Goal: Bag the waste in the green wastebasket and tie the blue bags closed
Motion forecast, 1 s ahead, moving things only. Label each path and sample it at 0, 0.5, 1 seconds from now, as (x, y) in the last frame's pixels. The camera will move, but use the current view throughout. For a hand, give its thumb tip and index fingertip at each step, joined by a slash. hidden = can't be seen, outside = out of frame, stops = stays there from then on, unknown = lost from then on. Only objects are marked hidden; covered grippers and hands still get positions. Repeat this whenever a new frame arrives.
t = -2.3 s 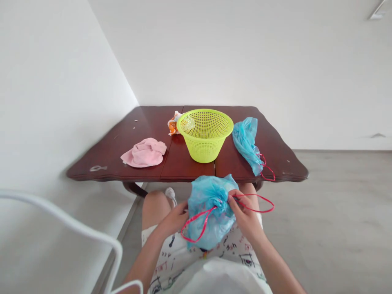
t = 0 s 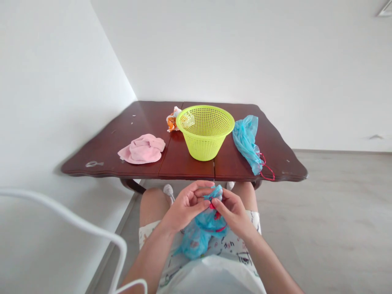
blue drawstring plastic bag: (205, 227) (206, 221) (216, 211)
left hand: (212, 203)/(213, 187) (207, 199)/(215, 188) (202, 201)/(208, 195)
right hand: (212, 199)/(209, 201) (214, 201)/(217, 187) (235, 184)/(240, 197)

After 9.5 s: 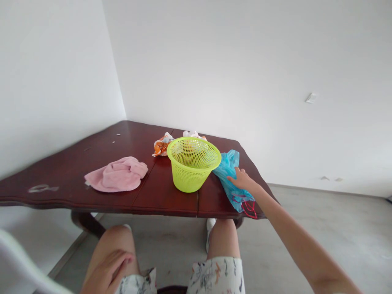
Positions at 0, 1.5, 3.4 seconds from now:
blue drawstring plastic bag: (232, 179) (236, 176) (234, 164)
blue drawstring plastic bag: (233, 158) (233, 158) (265, 145)
left hand: (132, 259)/(135, 261) (130, 186)/(128, 175) (155, 182)/(156, 182)
right hand: (227, 176)/(234, 167) (221, 171)/(224, 166) (292, 119)/(286, 123)

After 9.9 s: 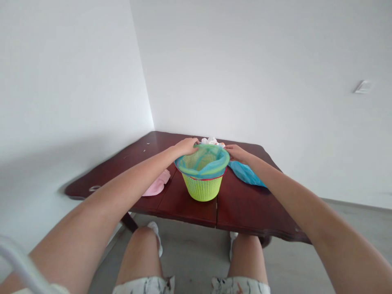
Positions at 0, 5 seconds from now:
blue drawstring plastic bag: (203, 163) (210, 174)

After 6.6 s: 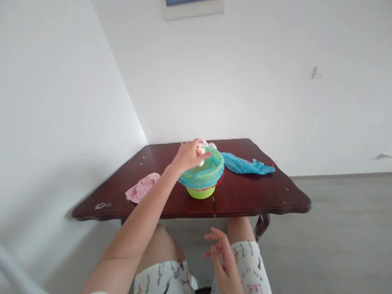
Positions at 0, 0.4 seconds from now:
crumpled orange and white wrapper: (201, 154) (201, 165)
left hand: (206, 149)/(201, 144) (193, 184)/(193, 166)
right hand: (215, 244)/(212, 230) (233, 217)/(230, 208)

